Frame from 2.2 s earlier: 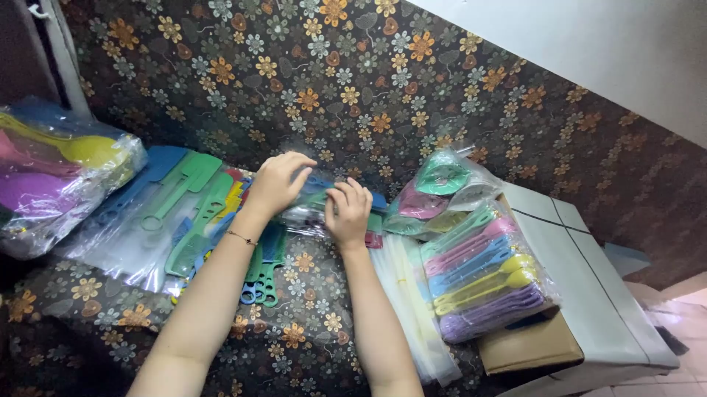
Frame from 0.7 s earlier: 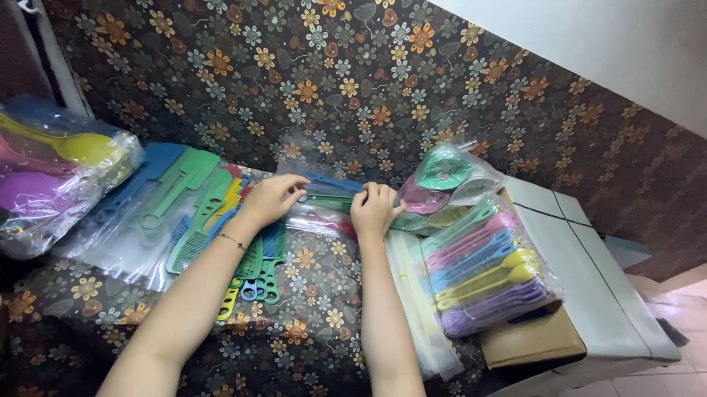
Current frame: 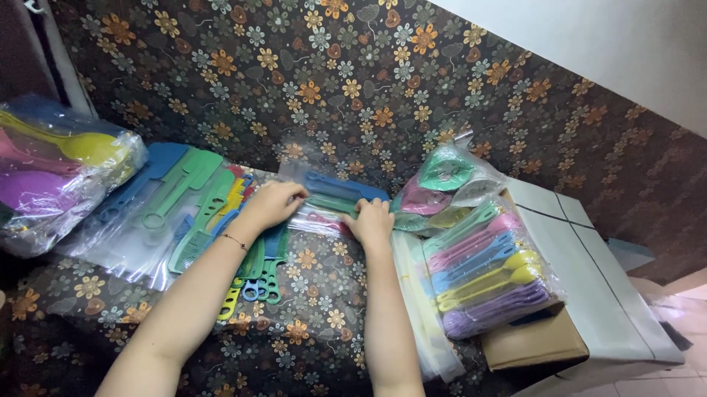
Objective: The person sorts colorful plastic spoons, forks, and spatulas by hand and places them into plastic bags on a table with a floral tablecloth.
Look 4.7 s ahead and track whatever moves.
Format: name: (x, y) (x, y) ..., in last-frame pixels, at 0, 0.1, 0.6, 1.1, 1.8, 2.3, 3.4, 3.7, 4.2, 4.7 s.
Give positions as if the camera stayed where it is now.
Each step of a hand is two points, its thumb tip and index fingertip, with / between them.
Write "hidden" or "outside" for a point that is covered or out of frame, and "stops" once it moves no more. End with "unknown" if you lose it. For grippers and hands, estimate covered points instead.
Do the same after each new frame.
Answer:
green spatula in clear sleeve: (183, 187) (183, 187) (183, 187) (183, 187) (183, 187) (183, 187) (189, 190) (313, 162) (363, 162) (352, 163)
green spatula in clear sleeve: (335, 204) (336, 204) (358, 210) stops
blue plastic comb: (253, 283) (253, 283) (253, 283) (276, 252) (288, 266) stops
pile of colorful plastic combs: (232, 250) (232, 250) (232, 250) (233, 251) (241, 250) (240, 238) stops
left hand: (301, 202)/(306, 200) (304, 202)/(307, 199) (290, 139)/(291, 141) (288, 295)/(274, 253) (244, 300)/(212, 263) (234, 275)/(199, 244) (151, 197)/(158, 191) (243, 159)/(258, 154) (322, 191)/(329, 167) (333, 202)/(336, 198)
right hand: (345, 217)/(357, 212) (341, 215)/(355, 209) (346, 208)/(353, 206) (344, 208)/(346, 206) (343, 209)/(345, 206) (342, 208)/(345, 206) (344, 201)/(343, 202) (345, 190)/(353, 180) (343, 193)/(346, 190) (356, 191)/(350, 195)

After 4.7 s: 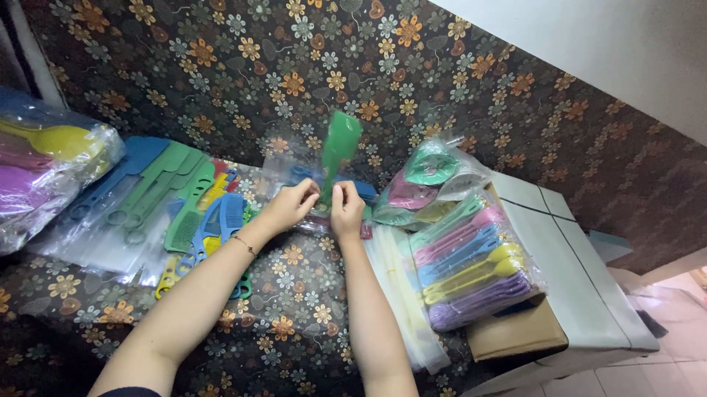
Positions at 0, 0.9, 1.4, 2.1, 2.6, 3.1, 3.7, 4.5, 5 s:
green spatula in clear sleeve: (336, 157) (355, 185) (352, 180) (349, 182) (338, 190) (331, 201) (321, 197) stops
left hand: (318, 197)/(320, 193) (321, 210)/(326, 182) (309, 196)/(312, 190) (307, 195)/(306, 162) (296, 198)/(308, 178) (298, 203)/(310, 190) (313, 211)/(314, 186) (305, 198)/(309, 179) (313, 206)/(315, 182)
right hand: (340, 185)/(334, 190) (373, 190)/(401, 178) (380, 184)/(394, 179) (384, 196)/(390, 191) (376, 191)/(375, 175) (360, 198)/(358, 194) (326, 191)/(337, 169) (317, 209)/(325, 202) (334, 204)/(342, 204)

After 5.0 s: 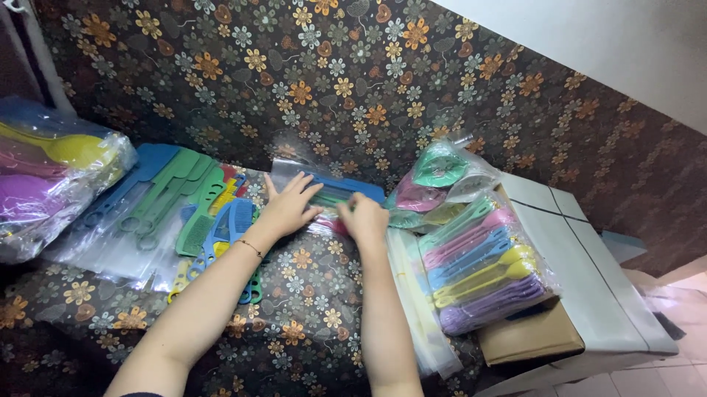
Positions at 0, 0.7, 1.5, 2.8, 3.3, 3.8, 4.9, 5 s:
left hand: (321, 210)/(322, 186) (304, 181)/(307, 171) (309, 183)/(313, 177) (318, 206)/(316, 201) (312, 197)/(309, 194) (281, 172)/(277, 173) (317, 193)/(322, 188) (315, 191)/(322, 187)
right hand: (341, 207)/(349, 208) (405, 241)/(403, 234) (405, 223)/(402, 217) (326, 207)/(328, 201) (331, 201)/(334, 198) (348, 199)/(350, 196) (335, 193)/(336, 189) (342, 190)/(344, 185)

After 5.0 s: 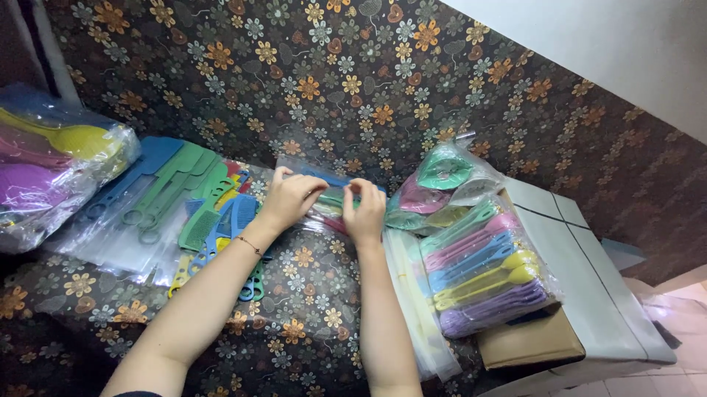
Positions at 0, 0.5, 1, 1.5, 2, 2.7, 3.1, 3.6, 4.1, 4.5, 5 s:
blue plastic comb: (255, 269) (255, 269) (255, 269) (255, 269) (255, 269) (255, 269) (255, 269) (255, 269) (255, 269) (266, 252) (280, 235)
empty clear plastic sleeve: (331, 192) (334, 189) (318, 177) (295, 163) (295, 163) (331, 181) stops
left hand: (321, 190)/(327, 187) (321, 187)/(329, 185) (311, 173)/(308, 169) (266, 149)/(262, 146) (309, 176)/(308, 148) (310, 210)/(313, 193) (301, 225)/(304, 215) (282, 164)/(288, 159) (282, 161)/(285, 159) stops
right hand: (347, 190)/(350, 185) (345, 191)/(350, 178) (335, 193)/(331, 193) (332, 195)/(331, 195) (334, 202)/(332, 201) (334, 208)/(334, 199) (334, 207)/(333, 201) (306, 219)/(302, 212) (278, 245)/(270, 241) (278, 248)/(266, 237) (286, 222)/(278, 215)

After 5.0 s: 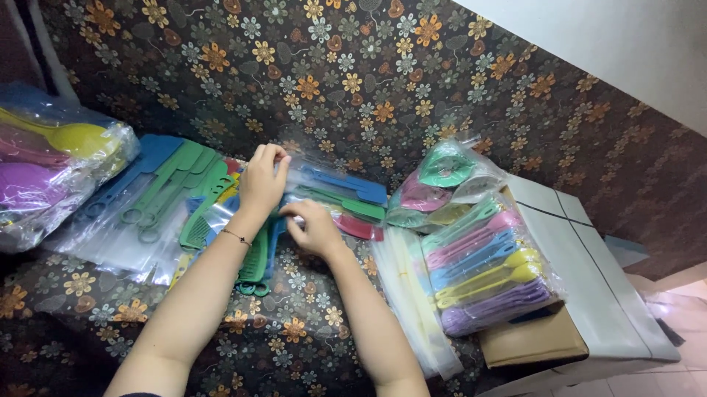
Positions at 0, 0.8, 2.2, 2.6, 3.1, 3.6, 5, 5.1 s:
blue plastic comb: (278, 233) (366, 188) (363, 206) (364, 204) (373, 207) stops
left hand: (287, 159)/(282, 159) (317, 189)/(317, 188) (324, 201)/(320, 201) (324, 202)/(321, 202) (324, 203)/(321, 202) (325, 203)/(323, 204) (321, 196)/(325, 198) (323, 199)/(326, 197)
right hand: (286, 220)/(277, 213) (369, 193)/(376, 178) (358, 197)/(350, 197) (354, 197)/(346, 201) (373, 196)/(364, 196) stops

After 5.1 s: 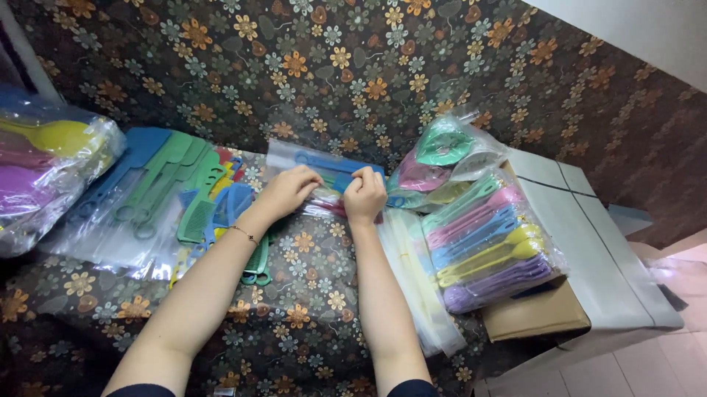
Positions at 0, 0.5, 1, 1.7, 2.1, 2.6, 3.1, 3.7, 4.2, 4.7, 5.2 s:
blue plastic comb: (368, 192) (372, 192) (371, 192) (368, 191) (366, 191) (363, 191) (359, 190) (346, 183) (339, 180) stops
right hand: (365, 177)/(356, 181) (372, 178)/(362, 180) (371, 177)/(360, 181) (362, 177)/(354, 181) (359, 178)/(351, 182) (358, 178)/(349, 182) (355, 179)/(345, 184) (356, 170)/(355, 155) (376, 168)/(378, 155) (367, 170)/(367, 154) (366, 171)/(367, 154)

